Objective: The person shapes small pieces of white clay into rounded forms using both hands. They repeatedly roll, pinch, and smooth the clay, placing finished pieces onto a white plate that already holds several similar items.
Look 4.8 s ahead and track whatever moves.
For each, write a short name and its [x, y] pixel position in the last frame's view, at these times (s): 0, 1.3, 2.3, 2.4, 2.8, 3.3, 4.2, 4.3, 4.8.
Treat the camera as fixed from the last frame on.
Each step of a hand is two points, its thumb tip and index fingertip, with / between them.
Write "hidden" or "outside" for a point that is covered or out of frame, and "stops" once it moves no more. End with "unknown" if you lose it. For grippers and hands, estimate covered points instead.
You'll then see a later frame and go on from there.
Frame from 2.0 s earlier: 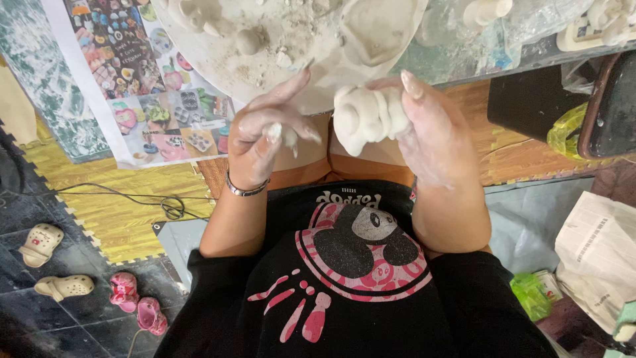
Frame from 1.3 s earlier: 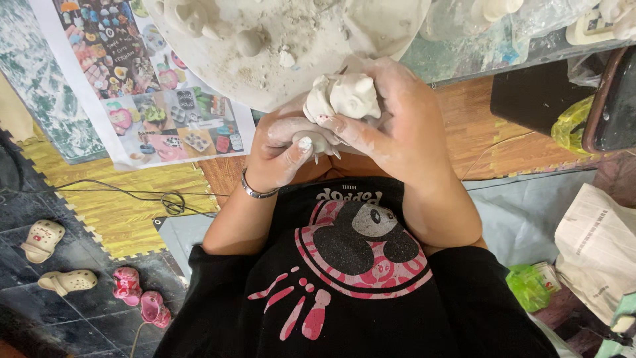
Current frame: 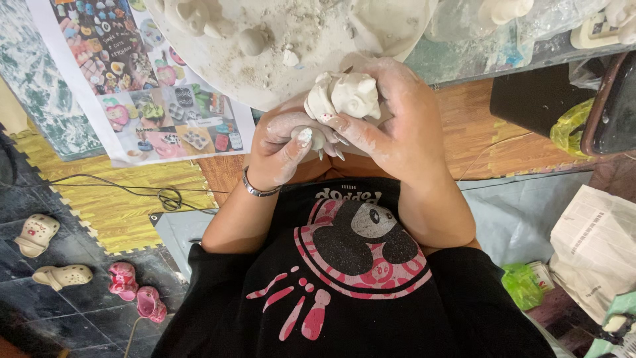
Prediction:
white clay animal figurine: [343, 96] [350, 94] [356, 115] [356, 116] [357, 112] hidden hidden hidden hidden
small rounded clay lump: [311, 138] [304, 132] [307, 136] [307, 136] [309, 134] [295, 127] [302, 105] [292, 109] [301, 125]
left hand: [305, 135]/[328, 141] [293, 125]/[322, 132] [299, 127]/[316, 139] [299, 127]/[317, 139] [302, 126]/[316, 138] [287, 121]/[309, 131] [286, 104]/[302, 95] [282, 102]/[296, 89] [290, 116]/[304, 118]
right hand: [334, 114]/[354, 76] [364, 103]/[355, 71] [358, 138]/[358, 100] [357, 137]/[358, 100] [359, 133]/[357, 94] outside [303, 142]/[303, 96] [296, 125]/[289, 87] [290, 146]/[289, 103]

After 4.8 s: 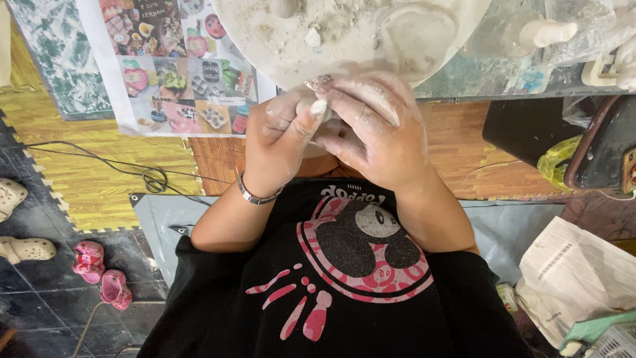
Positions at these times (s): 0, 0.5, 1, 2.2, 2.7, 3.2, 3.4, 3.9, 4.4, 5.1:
small rounded clay lump: [329, 115] [333, 138] [334, 136] [335, 133] [336, 129] [338, 117] [331, 110] [348, 133] [359, 146] [352, 161]
left hand: [319, 105]/[328, 110] [314, 118]/[323, 134] [317, 118]/[335, 134] [319, 118]/[337, 124] [314, 118]/[339, 113] [321, 124]/[347, 98] [329, 128]/[339, 84] [330, 136]/[345, 111] [344, 148]/[351, 141] [345, 149]/[348, 142]
right hand: [313, 136]/[327, 90] [319, 153]/[328, 114] [313, 151]/[327, 115] [314, 147]/[328, 109] [323, 143]/[331, 106] [325, 147]/[337, 98] [327, 142]/[348, 88] [336, 165]/[343, 106] [336, 167]/[349, 129] [332, 194]/[337, 131]

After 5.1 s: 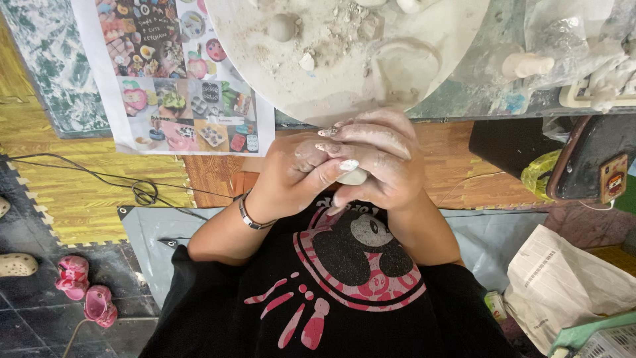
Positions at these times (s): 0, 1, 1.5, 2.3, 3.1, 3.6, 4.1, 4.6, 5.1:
small rounded clay lump: [351, 175] [354, 171] [356, 169] [350, 157] [351, 164] [365, 172] [363, 165] [355, 164] [357, 176]
left hand: [344, 163]/[347, 157] [344, 169]/[349, 168] [338, 161]/[349, 168] [354, 175]/[350, 135] [356, 183]/[358, 144] [358, 198]/[376, 147] [352, 179]/[360, 124] [342, 160]/[350, 143] [344, 161]/[346, 162]
right hand: [332, 206]/[337, 147] [326, 179]/[330, 146] [336, 183]/[351, 151] [388, 172]/[386, 120] [390, 159]/[365, 151] [354, 196]/[367, 144] [349, 183]/[368, 141] [339, 183]/[354, 140] [328, 185]/[345, 150]

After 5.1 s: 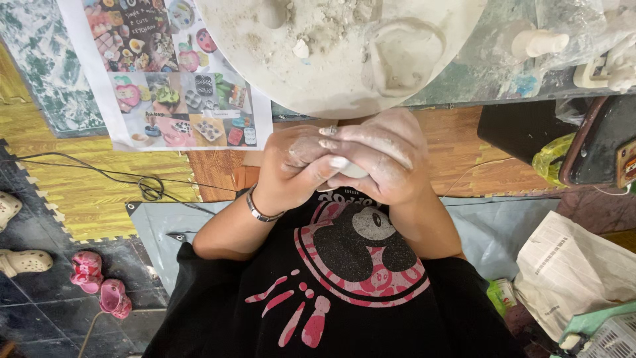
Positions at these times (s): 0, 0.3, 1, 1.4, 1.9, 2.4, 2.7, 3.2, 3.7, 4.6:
small rounded clay lump: [353, 169] [390, 174] [357, 187] [346, 194] [376, 207] [368, 197] [362, 189] [367, 177] [371, 184] [340, 152]
left hand: [339, 154]/[342, 155] [324, 138]/[342, 150] [347, 189]/[352, 184] [334, 186]/[339, 183] [334, 185]/[355, 184] [364, 196]/[372, 190] [373, 197]/[368, 199] [360, 173]/[367, 174] [351, 177]/[373, 173] [325, 141]/[333, 137]
right hand: [322, 180]/[339, 143] [354, 182]/[376, 150] [330, 204]/[338, 162] [328, 221]/[331, 174] [360, 228]/[370, 189] [352, 216]/[355, 171] [355, 196]/[359, 177] [340, 198]/[347, 155] [353, 199]/[363, 166] [333, 178]/[331, 133]

